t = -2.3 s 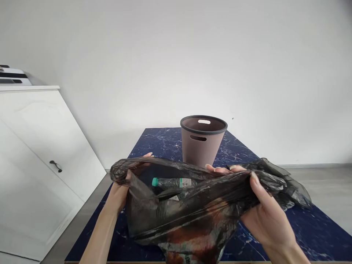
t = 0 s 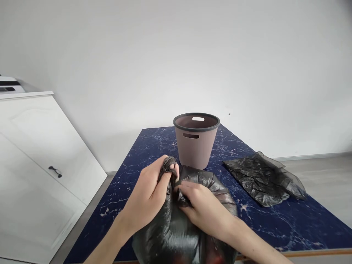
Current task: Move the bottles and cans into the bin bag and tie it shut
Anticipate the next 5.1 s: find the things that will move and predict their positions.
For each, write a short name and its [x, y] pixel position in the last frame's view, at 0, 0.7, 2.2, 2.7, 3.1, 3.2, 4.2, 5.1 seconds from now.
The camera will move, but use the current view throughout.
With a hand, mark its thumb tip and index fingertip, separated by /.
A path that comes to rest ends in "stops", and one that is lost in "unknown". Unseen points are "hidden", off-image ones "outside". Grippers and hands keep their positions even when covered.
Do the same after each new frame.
filled black bin bag: [184, 221] [186, 225] [178, 224] [179, 236] [177, 226] [177, 223] [183, 226] [180, 222]
left hand: [171, 166]/[175, 182] [173, 169]/[175, 186] [155, 181]/[165, 187] [173, 196]/[189, 203] [172, 200]/[162, 149] [168, 197]/[151, 149] [166, 189]/[172, 195] [168, 176]/[176, 183]
right hand: [184, 204]/[176, 205] [181, 180]/[178, 168] unknown

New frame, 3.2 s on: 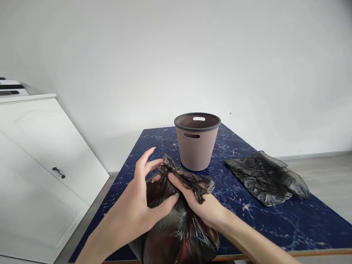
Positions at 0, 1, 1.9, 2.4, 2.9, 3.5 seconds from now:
filled black bin bag: [179, 222] [186, 226] [182, 222] [178, 223] [171, 218] [167, 220]
left hand: [170, 197]/[153, 150] [168, 188]/[173, 195] [170, 176]/[178, 183] [173, 170]/[172, 180] [153, 172]/[151, 180] [148, 176]/[148, 181]
right hand: [166, 178]/[156, 175] [175, 161]/[187, 182] [193, 175]/[181, 178] [186, 182]/[177, 185] [211, 208]/[199, 214] [184, 209]/[179, 196]

